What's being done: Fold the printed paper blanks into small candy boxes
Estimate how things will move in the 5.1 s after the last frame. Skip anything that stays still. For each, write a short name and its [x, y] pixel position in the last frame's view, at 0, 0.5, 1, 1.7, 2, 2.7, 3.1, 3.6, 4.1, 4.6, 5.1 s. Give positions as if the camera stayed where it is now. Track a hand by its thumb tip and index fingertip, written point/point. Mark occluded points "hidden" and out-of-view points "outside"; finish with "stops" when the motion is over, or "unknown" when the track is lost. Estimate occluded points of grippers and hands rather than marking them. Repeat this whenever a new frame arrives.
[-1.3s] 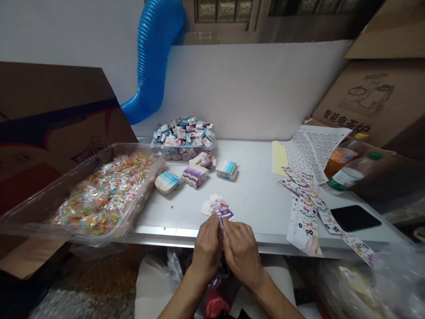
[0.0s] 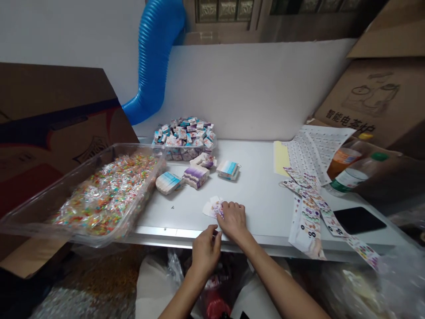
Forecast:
purple and white paper box blank: [219, 211] [214, 219] [219, 223] [220, 220] [218, 221] [217, 228] [216, 230] [217, 235] [208, 234] hidden hidden
purple and white paper box blank: hidden hidden hidden hidden hidden [223, 212] [223, 212] [223, 212] [220, 212] [218, 226] [221, 220]
left hand: [220, 232]/[220, 227] [222, 220]/[217, 207] [223, 234]/[218, 219] [215, 236]/[216, 215] [216, 233]/[216, 219] [218, 237]/[214, 218] [216, 239]/[214, 220] [214, 247]/[213, 229] [211, 235]/[209, 229] [220, 224]/[216, 213] [215, 232]/[219, 214]
right hand: [219, 212]/[223, 207] [222, 226]/[215, 216] [224, 219]/[224, 227] [224, 219]/[221, 224] [222, 223]/[217, 221] [222, 225]/[217, 218] [224, 237]/[214, 220] [225, 225]/[216, 220] [220, 220]/[220, 202] [223, 216]/[219, 216] [224, 224]/[224, 229]

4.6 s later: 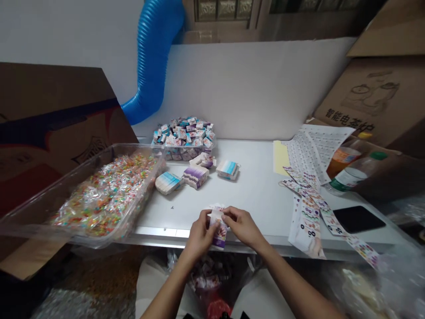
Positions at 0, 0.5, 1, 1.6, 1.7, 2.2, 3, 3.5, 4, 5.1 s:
purple and white paper box blank: [218, 227] [221, 221] [217, 221] [217, 227] [217, 225] [215, 229] [213, 234] [214, 237] [217, 249] hidden
left hand: [221, 225]/[216, 213] [215, 232]/[219, 214] [216, 233]/[215, 218] [217, 237]/[214, 218] [216, 235]/[211, 217] [215, 237]/[212, 216] [214, 242]/[210, 219] [216, 244]/[213, 220] [217, 257]/[218, 237] [222, 234]/[219, 212]
right hand: [223, 217]/[219, 216] [224, 225]/[224, 229] [222, 225]/[216, 225] [223, 228]/[216, 219] [223, 228]/[217, 219] [227, 242]/[215, 225] [222, 246]/[211, 228] [223, 244]/[211, 230] [224, 225]/[219, 218] [224, 217]/[222, 220]

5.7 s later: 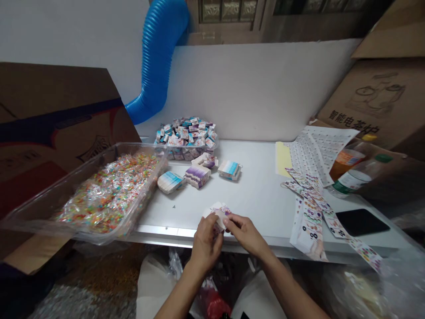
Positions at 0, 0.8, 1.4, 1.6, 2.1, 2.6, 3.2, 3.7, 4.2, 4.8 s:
purple and white paper box blank: [220, 220] [218, 226] [218, 229] [217, 231] hidden hidden hidden hidden hidden hidden
purple and white paper box blank: hidden [226, 215] [226, 215] [226, 215] [219, 213] [215, 224] [225, 226] [217, 228] [218, 235] [221, 239]
left hand: [217, 232]/[219, 217] [219, 237]/[215, 217] [220, 244]/[218, 218] [217, 244]/[213, 219] [217, 251]/[209, 237] [218, 234]/[212, 213] [217, 244]/[223, 223] [215, 237]/[215, 224] [221, 240]/[215, 218] [223, 249]/[220, 223]
right hand: [225, 221]/[221, 227] [225, 230]/[217, 217] [228, 245]/[217, 227] [226, 249]/[216, 233] [223, 220]/[221, 208] [224, 230]/[218, 221] [227, 231]/[227, 234] [223, 229]/[217, 226] [224, 228]/[218, 220] [226, 234]/[216, 236]

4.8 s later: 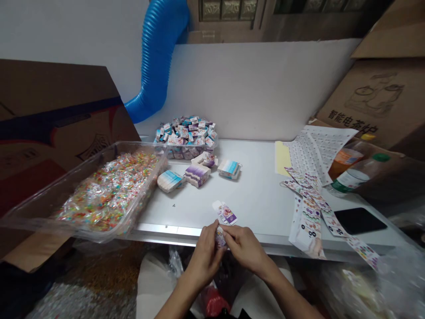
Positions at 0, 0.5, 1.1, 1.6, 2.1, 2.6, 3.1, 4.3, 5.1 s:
purple and white paper box blank: [225, 213] [225, 213] [223, 214] [220, 218] [225, 219] [217, 222] [228, 228] [220, 228] [218, 231]
left hand: [223, 247]/[219, 222] [218, 240]/[212, 215] [218, 240]/[212, 225] [215, 226]/[214, 224] [222, 214]/[219, 213] [224, 225]/[214, 211] [219, 239]/[225, 220] [221, 234]/[222, 219] [221, 237]/[216, 213]
right hand: [225, 232]/[215, 235] [225, 238]/[214, 226] [228, 224]/[226, 213] [223, 226]/[224, 209] [224, 226]/[233, 201] [225, 236]/[220, 224] [228, 228]/[230, 232] [224, 224]/[217, 214] [226, 237]/[215, 220]

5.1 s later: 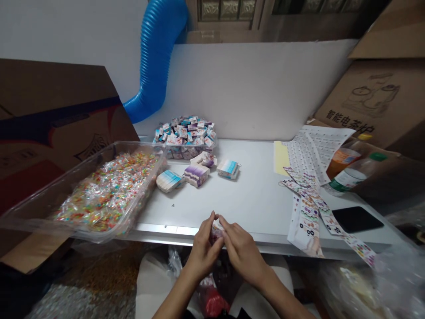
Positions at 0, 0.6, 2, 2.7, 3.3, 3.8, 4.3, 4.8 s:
purple and white paper box blank: [217, 229] [218, 246] hidden hidden hidden hidden hidden hidden
stack of blue and white paper blanks: [228, 168] [228, 168] [225, 190] [211, 206] [212, 211] [213, 205] [218, 200] [224, 199]
left hand: [220, 236]/[215, 212] [197, 228]/[191, 216] [216, 257]/[217, 252] [214, 201]/[195, 197] [213, 200]/[196, 196] [197, 192]/[205, 195] [211, 196]/[206, 194] [218, 203]/[199, 197]
right hand: [225, 236]/[215, 219] [228, 252]/[218, 245] [226, 200]/[225, 181] [224, 212]/[222, 209] [227, 224]/[227, 224] [229, 228]/[227, 230] [228, 210]/[228, 209] [232, 210]/[233, 210]

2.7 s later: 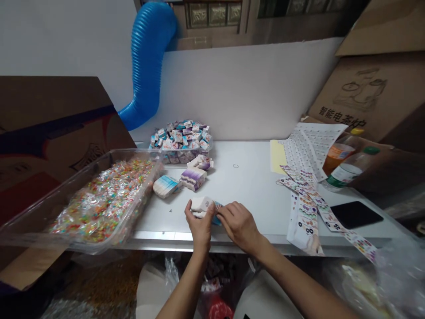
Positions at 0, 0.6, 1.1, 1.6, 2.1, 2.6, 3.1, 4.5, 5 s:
stack of blue and white paper blanks: [207, 210] [209, 215] [209, 209] [215, 204] [221, 201] [212, 201] [210, 202] stops
left hand: [210, 205]/[191, 201] [209, 203]/[193, 201] [192, 197]/[201, 199] [207, 199]/[203, 198] [215, 206]/[195, 201] [226, 211]/[222, 205] [235, 222]/[225, 214] [235, 219]/[243, 208] [206, 211]/[206, 204]
right hand: [221, 216]/[218, 213] [224, 227]/[224, 228] [227, 231]/[225, 233] [224, 213]/[225, 212] [229, 213]/[230, 212] [231, 222]/[230, 218] [242, 217]/[240, 218] [273, 218]/[269, 214] [235, 198]/[232, 200]

